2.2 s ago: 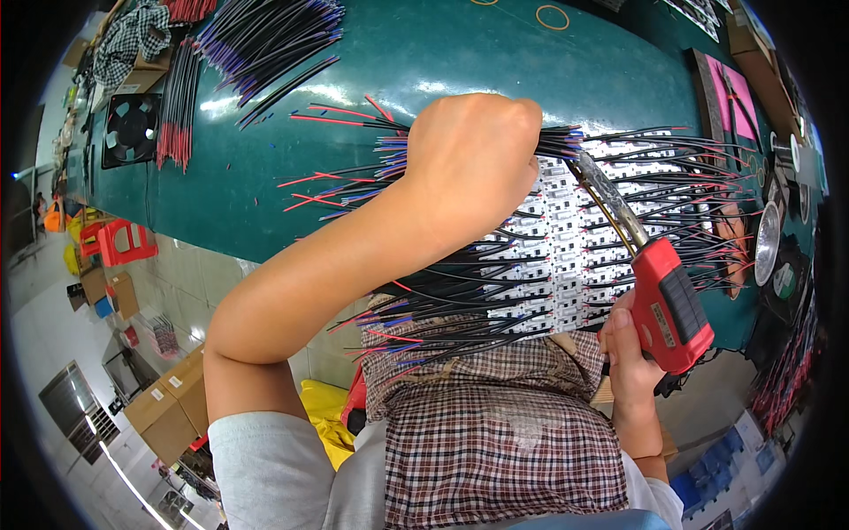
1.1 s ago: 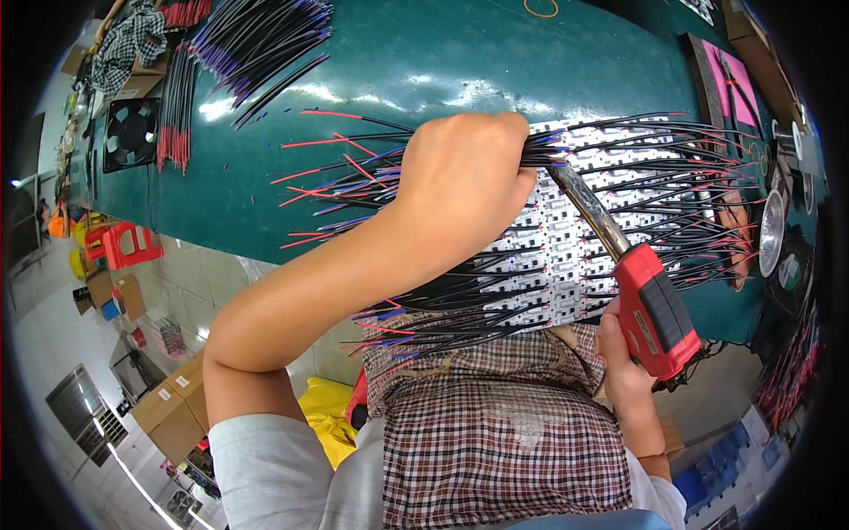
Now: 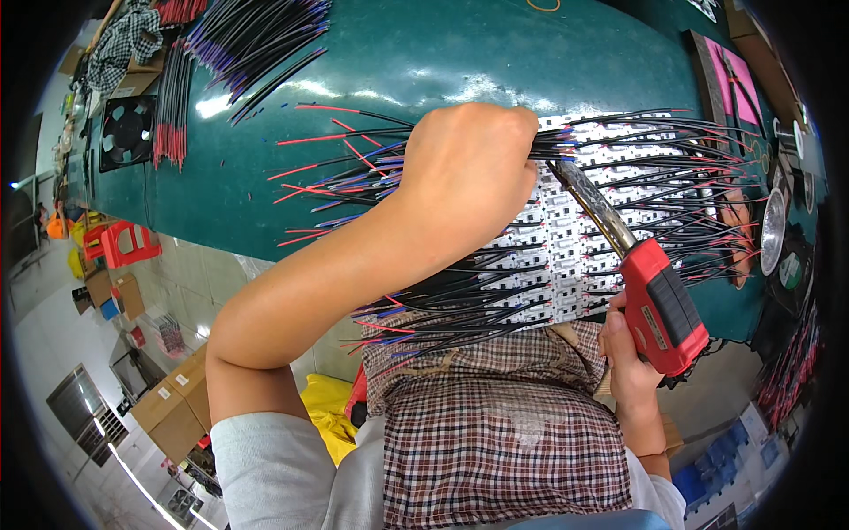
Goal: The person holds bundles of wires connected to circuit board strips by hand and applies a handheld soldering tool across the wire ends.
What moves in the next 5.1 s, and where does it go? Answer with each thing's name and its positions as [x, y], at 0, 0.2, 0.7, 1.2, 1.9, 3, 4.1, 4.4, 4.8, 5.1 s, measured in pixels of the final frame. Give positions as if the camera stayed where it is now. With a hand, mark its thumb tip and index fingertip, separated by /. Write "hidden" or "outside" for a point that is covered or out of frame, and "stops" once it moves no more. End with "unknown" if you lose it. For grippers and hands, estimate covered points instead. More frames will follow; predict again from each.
red soldering gun: [649, 272] [647, 270] [644, 272] [655, 281] [674, 287] [642, 290] [644, 293] [662, 302] [667, 304] [669, 316]
bundle of black wires with blue tips: [544, 143] [545, 140] [550, 139] [552, 138] [546, 121] [549, 179] [551, 167] [552, 166] [542, 152] [561, 149]
left hand: [523, 154]/[503, 149] [524, 154]/[508, 143] [524, 151]/[509, 140] [520, 148]/[503, 142] [518, 134]/[515, 112] [523, 193]/[514, 173] [523, 178]/[509, 169] [520, 176]/[508, 168] [515, 173]/[514, 144] [522, 169]/[537, 136]
right hand: [606, 315]/[617, 294] [606, 315]/[616, 295] [600, 320]/[603, 302] [609, 320]/[622, 294] [624, 323]/[636, 298] [597, 333]/[601, 320] [601, 333]/[605, 324] [614, 336]/[619, 327] [618, 338]/[628, 319] [616, 349]/[628, 324]

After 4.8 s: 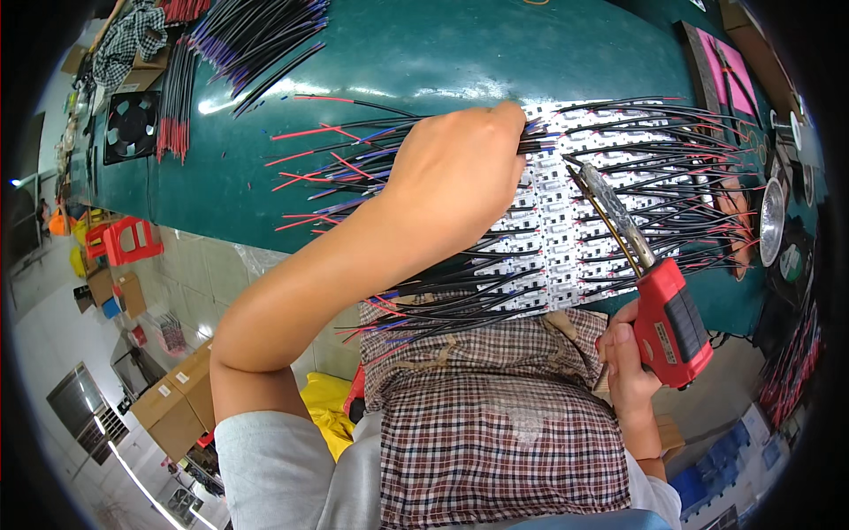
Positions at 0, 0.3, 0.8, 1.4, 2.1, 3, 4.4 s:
red soldering gun: [663, 290] [666, 303] [636, 300] [629, 298] [627, 299] [628, 304] [632, 318]
bundle of black wires with blue tips: [532, 138] [547, 130] [532, 179] [542, 183] [544, 179] [552, 184] [539, 197]
left hand: [506, 158]/[504, 130] [510, 151]/[523, 119] [519, 187]/[503, 175] [520, 192]/[504, 180] [521, 187]/[505, 177] [523, 194]/[509, 182] [521, 209]/[511, 190]
right hand: [614, 325]/[624, 306] [612, 337]/[625, 312] [589, 340]/[595, 328] [586, 337]/[591, 320] [585, 336]/[590, 324] [586, 338]/[591, 327] [589, 351]/[595, 333]

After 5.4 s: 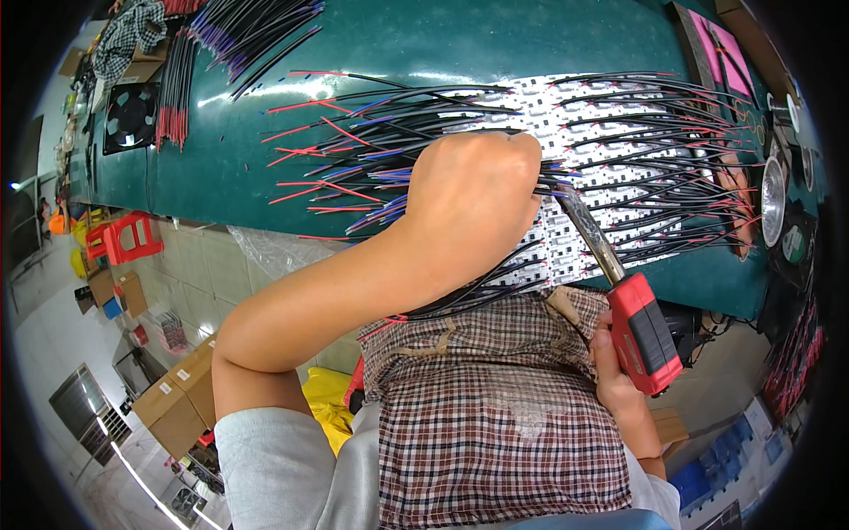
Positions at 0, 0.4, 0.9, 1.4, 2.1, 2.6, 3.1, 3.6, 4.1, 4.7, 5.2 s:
red soldering gun: [634, 303] [630, 300] [628, 304] [651, 310] [652, 316] [633, 310] [625, 301] [634, 308] [627, 307] [645, 317] [652, 328]
bundle of black wires with blue tips: [548, 178] [547, 174] [549, 171] [547, 163] [483, 294] [529, 188] [534, 191] [544, 190] [542, 188] [546, 189] [544, 172]
left hand: [523, 192]/[508, 177] [524, 184]/[511, 173] [524, 180]/[510, 171] [525, 180]/[514, 162] [499, 258]/[487, 251] [520, 200]/[508, 187] [525, 200]/[509, 187] [527, 205]/[516, 190] [527, 200]/[513, 191] [526, 205]/[515, 190] [518, 177]/[529, 147]
right hand: [590, 335]/[596, 321] [589, 334]/[594, 319] [586, 336]/[591, 324] [597, 341]/[602, 323] [601, 346]/[606, 330] [588, 343]/[594, 328] [585, 336]/[591, 324] [586, 342]/[593, 328] [584, 341]/[590, 328] [602, 339]/[603, 345] [608, 348]/[609, 345]

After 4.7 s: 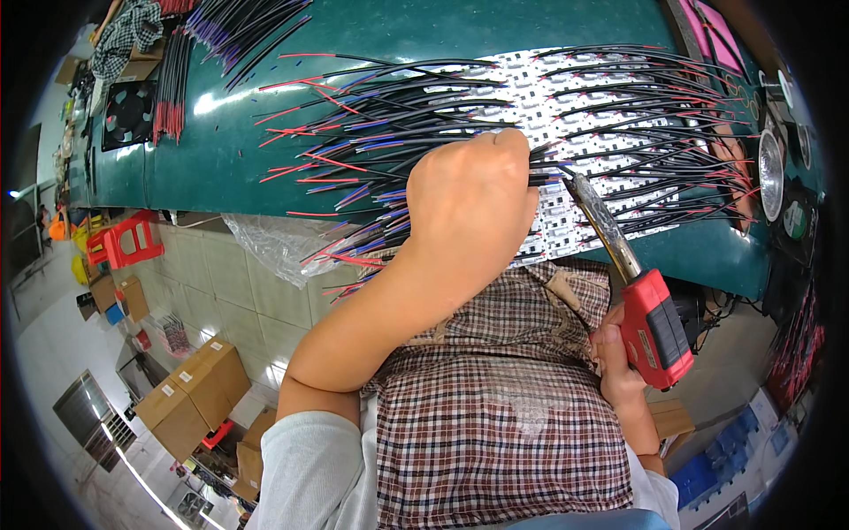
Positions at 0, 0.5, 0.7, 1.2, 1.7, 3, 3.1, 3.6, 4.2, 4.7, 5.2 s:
red soldering gun: [649, 299] [656, 311] [649, 318] [632, 301] [631, 295] [630, 300] [635, 305] [648, 309] [645, 324] [633, 313] [633, 310]
bundle of black wires with blue tips: [539, 166] [533, 143] [529, 193] [534, 189] [541, 191] [547, 193] [548, 193] [537, 179] [533, 215] [535, 219] [539, 211]
left hand: [519, 184]/[506, 168] [506, 150]/[516, 118] [527, 197]/[518, 182] [520, 198]/[512, 183] [524, 200]/[518, 186] [530, 206]/[521, 185] [530, 205]/[520, 186] [526, 196]/[521, 171] [531, 212]/[523, 199] stops
right hand: [605, 324]/[606, 331] [611, 334]/[613, 330] [602, 346]/[606, 327] [588, 337]/[594, 325] [587, 331]/[592, 320] [595, 331]/[595, 337] [598, 333]/[597, 341] [604, 333]/[607, 336] [602, 354]/[606, 334] [589, 350]/[593, 330] [589, 346]/[595, 330]

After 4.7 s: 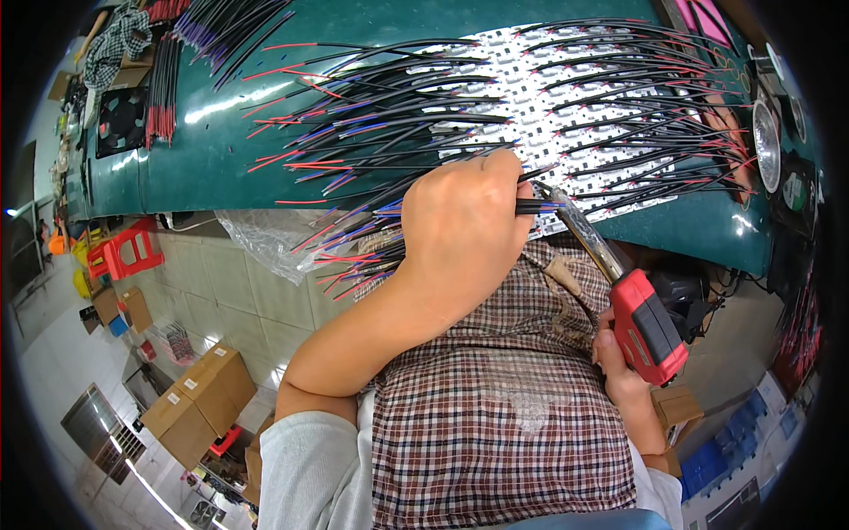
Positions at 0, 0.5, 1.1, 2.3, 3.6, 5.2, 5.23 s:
red soldering gun: [637, 298] [636, 295] [639, 296] [656, 307] [637, 310] [639, 305] [638, 302]
bundle of black wires with blue tips: [527, 201] [531, 193] [532, 187] [534, 175] [539, 223] [550, 213] [550, 213]
left hand: [523, 195]/[510, 185] [518, 196]/[510, 181] [515, 194]/[507, 179] [505, 180]/[515, 158] [520, 212]/[518, 207] [527, 212]/[519, 204] [527, 212]/[519, 204]
right hand: [593, 338]/[596, 317] [593, 334]/[597, 317] [596, 336]/[599, 319] [613, 335]/[613, 331] [596, 346]/[601, 331] [607, 338]/[610, 333] [603, 339]/[606, 330]

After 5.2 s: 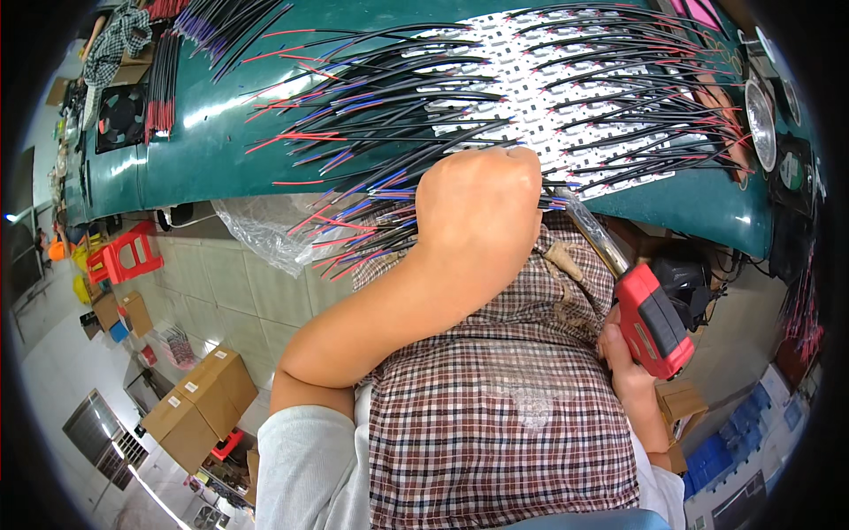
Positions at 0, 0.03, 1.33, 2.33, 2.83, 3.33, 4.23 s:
red soldering gun: [641, 293] [639, 290] [663, 312] [636, 305] [639, 308] [636, 305] [644, 310]
left hand: [523, 199]/[515, 190] [523, 199]/[515, 190] [528, 175]/[538, 154] [528, 199]/[517, 196] stops

